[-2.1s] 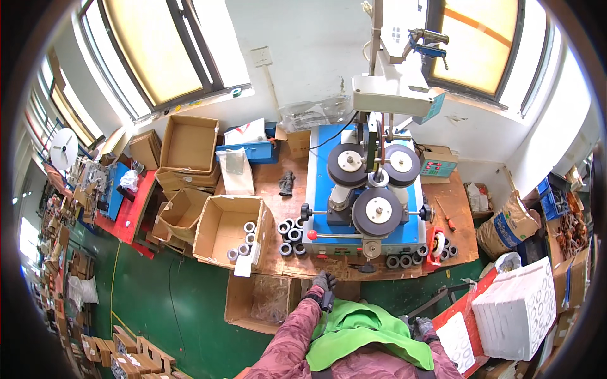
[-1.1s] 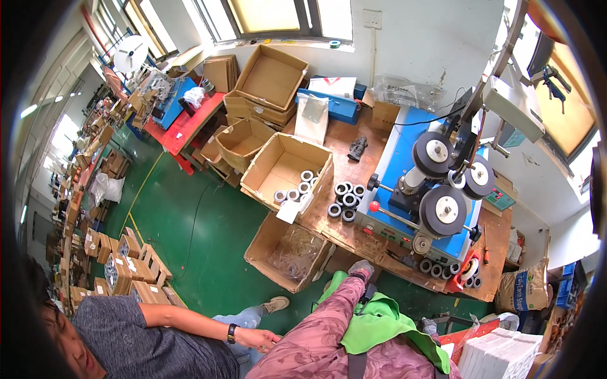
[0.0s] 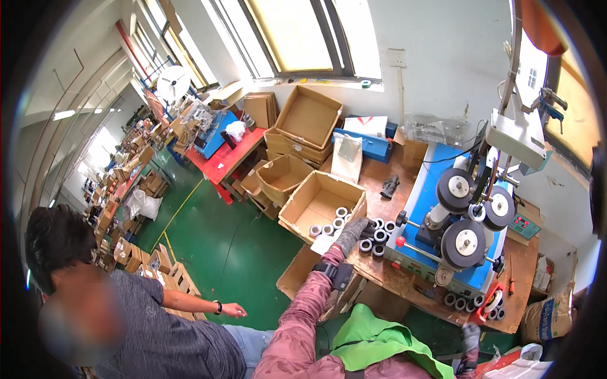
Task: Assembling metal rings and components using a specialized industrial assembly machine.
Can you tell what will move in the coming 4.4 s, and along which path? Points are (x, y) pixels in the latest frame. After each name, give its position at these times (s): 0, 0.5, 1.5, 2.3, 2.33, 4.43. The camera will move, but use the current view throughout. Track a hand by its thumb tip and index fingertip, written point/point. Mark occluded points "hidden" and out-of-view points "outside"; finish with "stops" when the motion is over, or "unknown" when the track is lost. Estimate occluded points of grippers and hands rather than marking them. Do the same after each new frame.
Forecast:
tape-wrapped metal ring: (476, 212) (476, 212) (476, 212) (476, 212) (476, 212) (470, 231)
swing roller arm with red-knob lever: (465, 244) (465, 244) (465, 244) (465, 244) (459, 238) (419, 252)
left hand: (374, 231)/(375, 234) (396, 257)/(399, 263) (389, 264)/(393, 269) (396, 249)/(396, 235) (402, 253)/(405, 235) (464, 235)/(462, 228)
right hand: (475, 323)/(473, 325) (472, 331)/(470, 333) (457, 343)/(455, 345) (492, 265)/(486, 267) (494, 250)/(487, 252) (469, 211)/(465, 214)

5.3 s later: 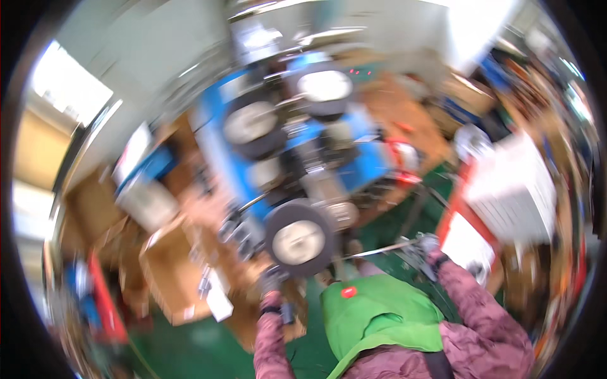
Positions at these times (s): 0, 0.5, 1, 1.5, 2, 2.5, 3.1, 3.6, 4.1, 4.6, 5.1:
tape-wrapped metal ring: (273, 275) (254, 266) stops
dark metal ring: hidden (462, 278) (472, 268) (346, 193) (295, 135) (288, 133) (295, 131) stops
swing roller arm with red-knob lever: (299, 240) (299, 240) (299, 240) (299, 240) (299, 240) (299, 240) (299, 240) (276, 223) (313, 181) (314, 172) (318, 180)
left hand: (278, 275)/(277, 272) (254, 264)/(250, 264) (235, 287)/(229, 283) (266, 308)/(263, 305) (240, 314)/(241, 303) (286, 163)/(291, 155) (263, 175)/(273, 165) (302, 275)/(317, 274) (262, 239)/(263, 234) (252, 220)/(251, 218) (258, 220)/(252, 216)
right hand: (412, 236)/(409, 242) (451, 279)/(451, 277) (453, 265)/(456, 263) (345, 207)/(339, 173) (296, 154)/(291, 115) (295, 153)/(283, 113) (311, 136)/(292, 117) (314, 133)/(291, 117) (312, 134)/(296, 116) (428, 137)/(426, 124) (424, 93)/(419, 71)

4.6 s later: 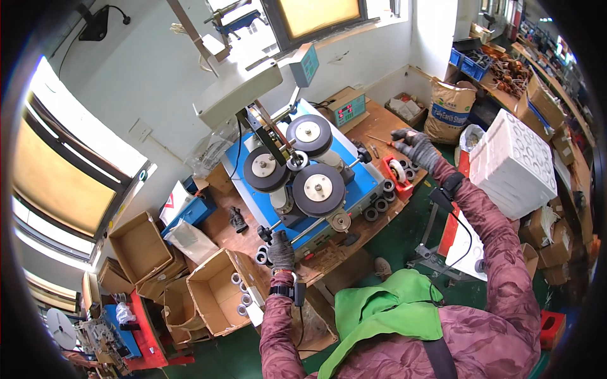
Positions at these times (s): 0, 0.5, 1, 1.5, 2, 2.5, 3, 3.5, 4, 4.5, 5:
left hand: (283, 235)/(282, 234) (288, 235)/(283, 232) (261, 240)/(253, 236) (331, 213)/(328, 207) (303, 182)/(300, 177) (298, 180)/(294, 177) (291, 177)/(288, 174) (305, 184)/(297, 182) (385, 215)/(380, 212) (356, 265)/(351, 261) (363, 275)/(361, 274)
right hand: (396, 147)/(393, 137) (357, 120)/(352, 108) (281, 69)/(281, 67) (334, 212)/(335, 206) (353, 214)/(348, 207) (351, 197)/(348, 193) (287, 147)/(286, 152) (287, 156)/(286, 155) (297, 150)/(291, 146) (275, 163)/(271, 159) (300, 152)/(297, 147)

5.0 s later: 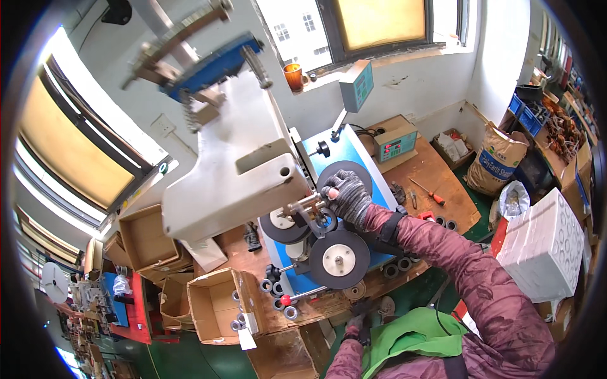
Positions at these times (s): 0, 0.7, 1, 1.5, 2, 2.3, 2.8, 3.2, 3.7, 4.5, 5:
left hand: (364, 320)/(363, 318) (312, 358)/(314, 357) (308, 343)/(308, 342) (316, 341)/(316, 340) (318, 342)/(319, 341) (318, 342)/(317, 340) (322, 340)/(324, 340) (323, 341)/(324, 341) (310, 343)/(314, 344) (313, 333)/(308, 329) (300, 315)/(299, 307)
right hand: (329, 202)/(326, 195) (327, 207)/(323, 196) (324, 208)/(321, 197) (322, 210)/(322, 199) (320, 211)/(319, 200) (320, 211)/(317, 201) (325, 210)/(323, 198) (325, 210)/(320, 200) (329, 200)/(329, 193) (363, 319)/(357, 322) (369, 340)/(367, 345)

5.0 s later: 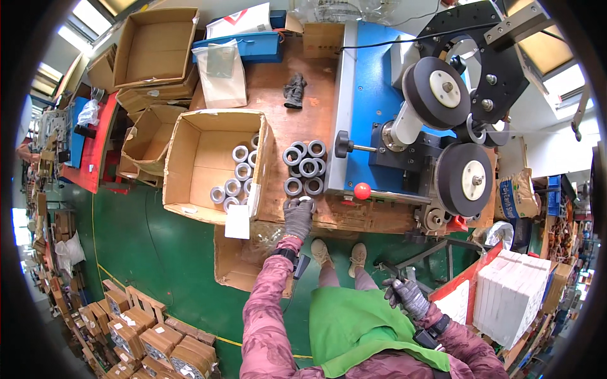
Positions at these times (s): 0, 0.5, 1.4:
tape-wrapped metal ring: (305, 203) (354, 303) (251, 342)
left hand: (309, 212)/(313, 201) (359, 305)/(343, 281) (249, 342)/(248, 315)
right hand: (399, 281)/(386, 284) (381, 285)/(366, 286) (293, 367)/(289, 365)

